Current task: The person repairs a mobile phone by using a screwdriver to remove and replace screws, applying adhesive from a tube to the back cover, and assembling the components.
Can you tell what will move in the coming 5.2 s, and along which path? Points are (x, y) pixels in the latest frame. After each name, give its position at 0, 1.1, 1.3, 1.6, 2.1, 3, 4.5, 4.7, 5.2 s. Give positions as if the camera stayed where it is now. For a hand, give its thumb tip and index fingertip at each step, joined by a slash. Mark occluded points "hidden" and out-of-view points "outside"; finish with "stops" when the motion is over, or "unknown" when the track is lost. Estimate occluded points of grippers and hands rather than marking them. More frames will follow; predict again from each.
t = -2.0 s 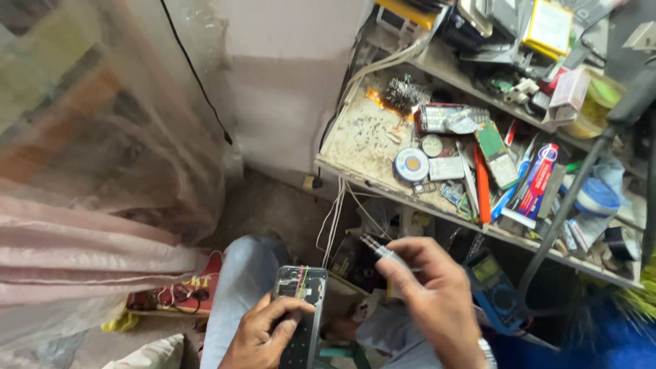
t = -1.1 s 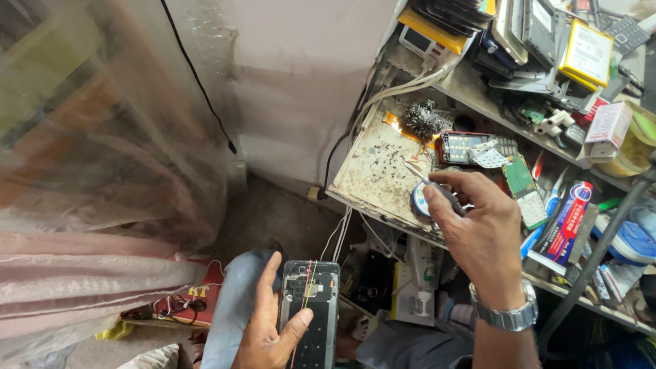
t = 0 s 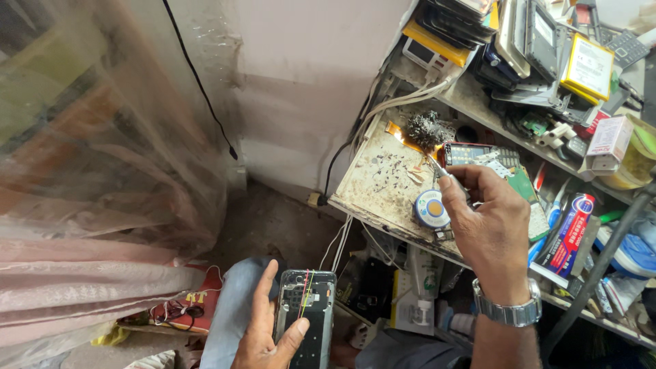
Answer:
smartphone with rubber bands: (305, 323) (300, 327) (302, 332) (305, 336) (296, 337) (300, 340) (309, 362) stops
small grey screwdriver: (447, 178) (416, 166) (410, 165) (413, 161) (427, 156) (437, 140) outside outside (351, 366)
left hand: (303, 320)/(271, 265) (299, 325)/(269, 269) (301, 328)/(274, 271) (303, 327)/(270, 268) (295, 330)/(262, 272) (299, 329)/(276, 273) (308, 346)/(317, 347) stops
right hand: (446, 177)/(451, 170) (404, 169)/(409, 157) (400, 169)/(408, 156) (408, 162)/(409, 150) (412, 160)/(418, 151) (439, 147)/(441, 146) outside/(359, 361) outside/(358, 357) outside/(353, 360)

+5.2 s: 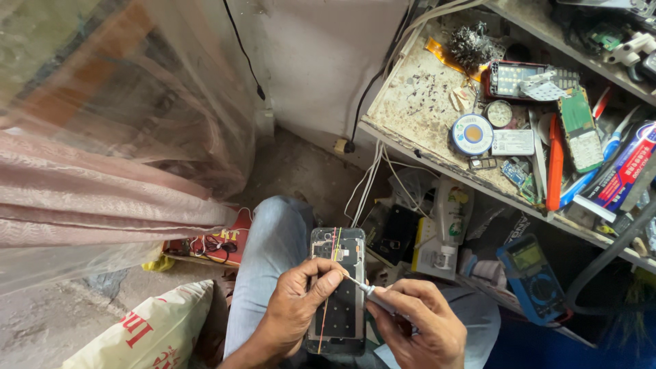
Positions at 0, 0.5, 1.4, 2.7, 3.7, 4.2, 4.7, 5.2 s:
smartphone with rubber bands: (336, 291) (335, 289) (334, 280) (334, 279) (331, 276) (333, 275) (326, 274) (325, 271)
small grey screwdriver: (377, 296) (380, 298) (359, 285) (363, 287) (360, 289) (358, 286) (359, 295) (355, 293)
left hand: (335, 276)/(343, 276) (337, 276)/(343, 277) (332, 295)/(344, 280) (316, 302)/(344, 276) stops
right hand: (370, 308)/(379, 291) (374, 307)/(385, 287) (350, 292)/(357, 268) (354, 290)/(363, 266) (354, 293)/(364, 262) (358, 287)/(360, 262) (351, 295)/(361, 262) (349, 295)/(360, 265)

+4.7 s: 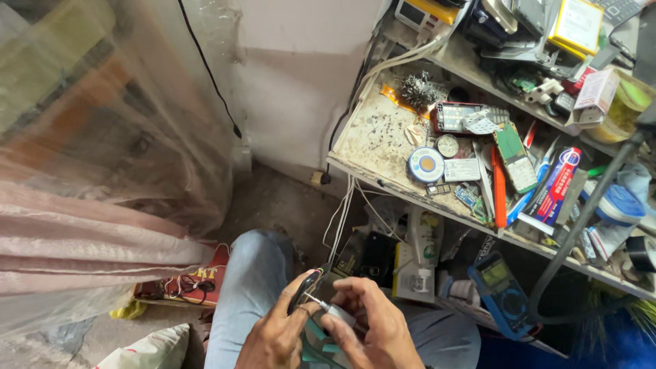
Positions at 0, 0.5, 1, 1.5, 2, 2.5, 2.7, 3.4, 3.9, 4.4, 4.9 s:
smartphone with rubber bands: (306, 295) (305, 293) (310, 292) (324, 290) (366, 282) (330, 278) (332, 281) (333, 288) (331, 287) (333, 284) (325, 273)
small grey screwdriver: (337, 313) (334, 312) (333, 306) (361, 299) (371, 296) (384, 294) (385, 294) (386, 288) (381, 283) (385, 279) (372, 301)
left hand: (291, 327)/(315, 302) (294, 323)/(316, 295) (301, 320)/(317, 302) (332, 310)/(291, 248) (378, 334)/(317, 244) (350, 317)/(291, 241) (351, 322)/(293, 241) (326, 321)/(295, 245) (314, 285)/(307, 248) (322, 298)/(316, 246) (307, 285)/(308, 244)
right hand: (329, 314)/(338, 281) (328, 314)/(337, 284) (335, 309)/(339, 289) (344, 309)/(345, 300) (351, 311)/(347, 298) (362, 285)/(352, 288) (361, 288)/(355, 297) (368, 277)/(360, 290) (363, 275)/(355, 287) (367, 271)/(357, 281) (354, 299)/(349, 276)

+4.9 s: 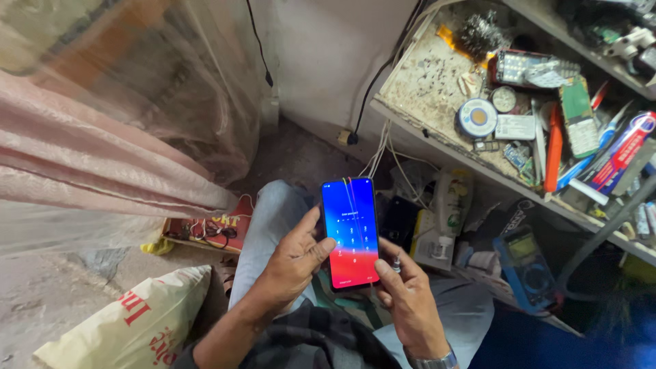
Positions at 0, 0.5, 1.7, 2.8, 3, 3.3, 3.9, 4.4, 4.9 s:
small grey screwdriver: (396, 266) (406, 266) (381, 269) (384, 268) (385, 268) (390, 265) (392, 266) (389, 269) (394, 284)
left hand: (334, 242)/(336, 204) (332, 245)/(337, 207) (334, 238)/(327, 201) (337, 244)/(330, 207) (338, 244)/(331, 207) (338, 245)/(331, 208) (338, 246)/(330, 210) (332, 244)/(324, 206) (317, 236)/(315, 203)
right hand: (378, 263)/(373, 241) (385, 263)/(383, 234) (356, 271)/(359, 250) (359, 272)/(363, 251) (360, 273)/(362, 251) (370, 269)/(365, 251) (369, 270)/(366, 250) (362, 272)/(366, 253) (363, 278)/(365, 259)

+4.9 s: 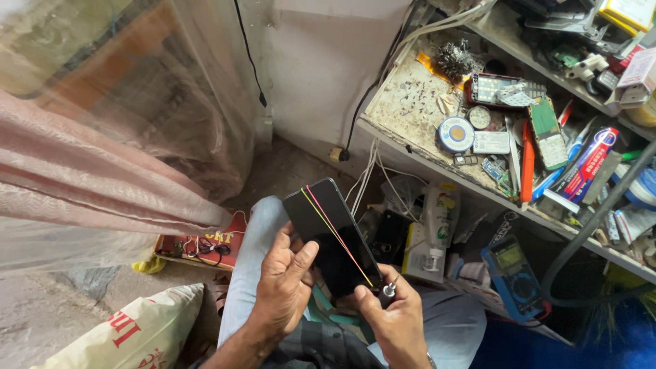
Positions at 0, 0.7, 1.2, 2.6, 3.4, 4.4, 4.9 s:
smartphone with rubber bands: (333, 241) (336, 254) (341, 254) (323, 260) (316, 260) (307, 258) (337, 253)
small grey screwdriver: (387, 293) (397, 290) (390, 299) (381, 292) (482, 177) (480, 171) (445, 231)
SIM card tray: (465, 160) (465, 160) (465, 160) (465, 160) hidden (466, 164) (414, 217)
left hand: (312, 246)/(310, 215) (320, 261)/(319, 227) (323, 259)/(324, 227) (326, 257)/(343, 232) (320, 261)/(325, 235) (311, 261)/(315, 230) (340, 250)/(349, 238)
right hand: (358, 288)/(360, 270) (366, 264)/(374, 248) (357, 272)/(370, 251) (351, 286)/(350, 282) (467, 177)/(475, 161) (463, 172)/(469, 156) (423, 234)/(428, 220)

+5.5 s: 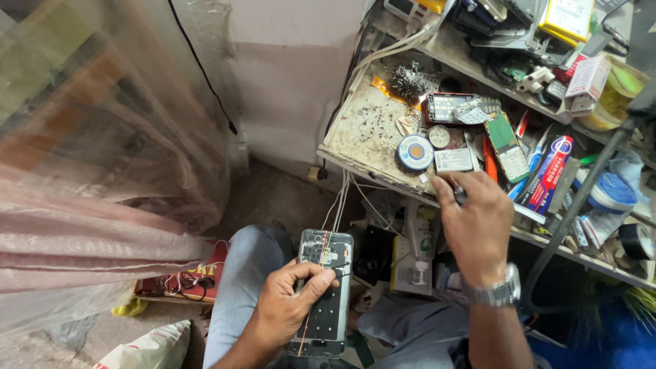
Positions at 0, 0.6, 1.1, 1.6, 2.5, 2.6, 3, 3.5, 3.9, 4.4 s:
smartphone with rubber bands: (322, 293) (316, 290) (311, 299) (315, 300) (312, 314) (312, 314) (309, 316) (290, 320) (295, 324) (289, 320)
small grey screwdriver: (458, 192) (455, 206) (396, 281) (382, 294) (371, 301) (372, 299) (386, 301) (399, 311) (401, 333) (391, 358)
SIM card tray: (341, 270) (332, 269) (328, 280) (332, 294) (332, 304) (332, 302) (342, 299) (359, 310) (357, 324) (348, 336)
small white SIM card: (423, 178) (418, 198) (353, 277) (339, 294) hidden hidden hidden (358, 322) (354, 339) hidden
left hand: (329, 276)/(334, 289) (324, 277)/(327, 285) (322, 287)/(323, 293) (326, 301)/(325, 299) (324, 310)/(321, 309) (324, 311)/(320, 310) (321, 317)/(319, 311) (293, 317)/(295, 282) outside (307, 361)/outside
right hand: (432, 179)/(442, 175) (422, 199)/(425, 195) (361, 280)/(354, 260) (349, 295)/(340, 283) (341, 305)/(340, 303) (342, 304)/(339, 297) (356, 307)/(351, 300) (366, 311)/(360, 282) (359, 334)/(357, 293) (346, 351)/(352, 305)

